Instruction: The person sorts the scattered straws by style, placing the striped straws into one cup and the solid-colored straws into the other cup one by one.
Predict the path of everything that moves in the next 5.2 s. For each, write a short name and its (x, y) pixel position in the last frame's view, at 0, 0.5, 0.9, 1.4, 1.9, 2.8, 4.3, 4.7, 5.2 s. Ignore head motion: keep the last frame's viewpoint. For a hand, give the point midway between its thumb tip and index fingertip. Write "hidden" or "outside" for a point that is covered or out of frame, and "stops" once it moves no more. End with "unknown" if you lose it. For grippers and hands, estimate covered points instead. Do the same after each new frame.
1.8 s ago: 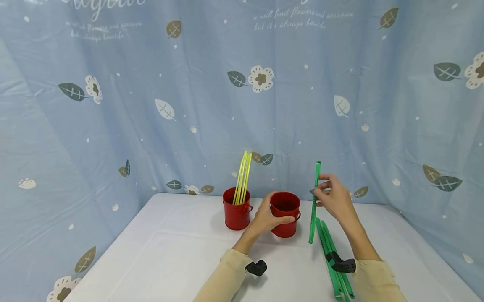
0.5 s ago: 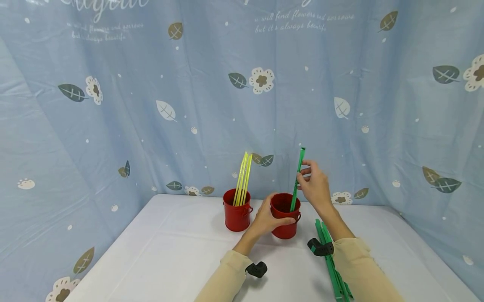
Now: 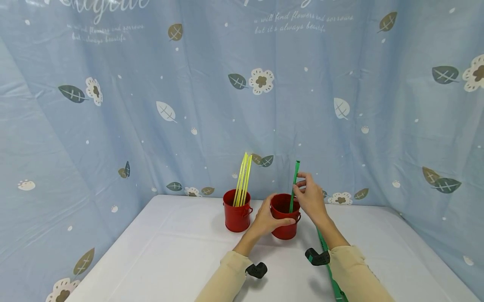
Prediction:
right hand: (294, 181) (293, 182) (295, 182) (307, 189) (318, 200) (327, 232) (327, 239) (326, 236) (324, 233)

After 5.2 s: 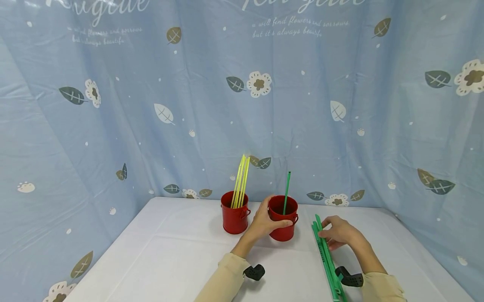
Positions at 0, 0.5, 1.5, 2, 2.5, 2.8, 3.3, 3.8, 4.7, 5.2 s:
green wrapped straw: (328, 254) (325, 247) (315, 221) (310, 202) (303, 182) (301, 177) (294, 188) (290, 198) stops
right hand: (321, 234) (319, 228) (317, 200) (311, 184) (305, 166) (304, 161) (297, 171) (291, 184) (288, 187) (294, 189)

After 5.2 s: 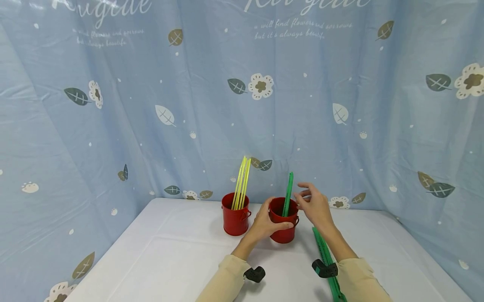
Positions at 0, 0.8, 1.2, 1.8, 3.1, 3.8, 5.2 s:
right hand: (295, 191) (311, 208) (315, 221) (322, 235) (324, 247) (325, 245) (320, 229)

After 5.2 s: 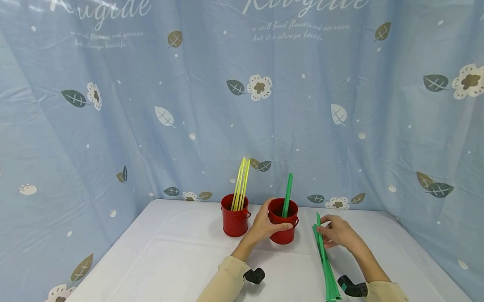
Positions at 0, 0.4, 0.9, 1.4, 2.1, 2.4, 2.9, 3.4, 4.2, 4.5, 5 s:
green wrapped straw: (324, 255) (320, 251) (314, 236) (311, 210) (302, 183) (300, 178) (296, 189) (291, 198) (287, 201) hidden hidden
right hand: (319, 230) (317, 222) (311, 210) (309, 185) (303, 160) (303, 155) (298, 167) (292, 179) (290, 186) (292, 185) (297, 190)

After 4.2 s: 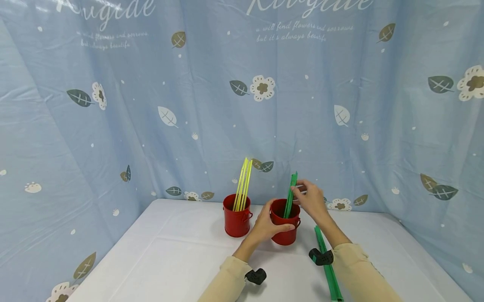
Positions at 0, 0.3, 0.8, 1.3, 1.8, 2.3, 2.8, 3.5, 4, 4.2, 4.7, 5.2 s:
right hand: (292, 187) (294, 186) (299, 191) (306, 199) (312, 211) (315, 223) (320, 229) (322, 243) (321, 244) (321, 244) (319, 243) (319, 240)

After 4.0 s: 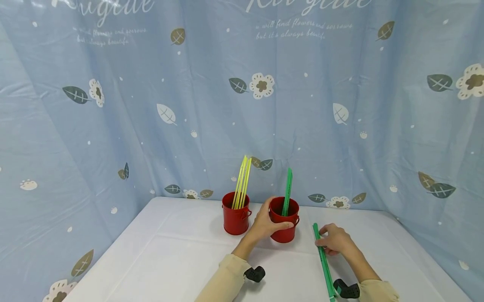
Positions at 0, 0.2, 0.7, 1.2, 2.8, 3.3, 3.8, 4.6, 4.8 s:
green wrapped straw: (324, 259) (324, 259) (322, 259) (323, 257) (327, 254) (328, 251) (328, 247) (317, 232) (314, 224)
right hand: (320, 242) (319, 242) (318, 241) (318, 237) (322, 234) (324, 230) (324, 227) (316, 212) (314, 204)

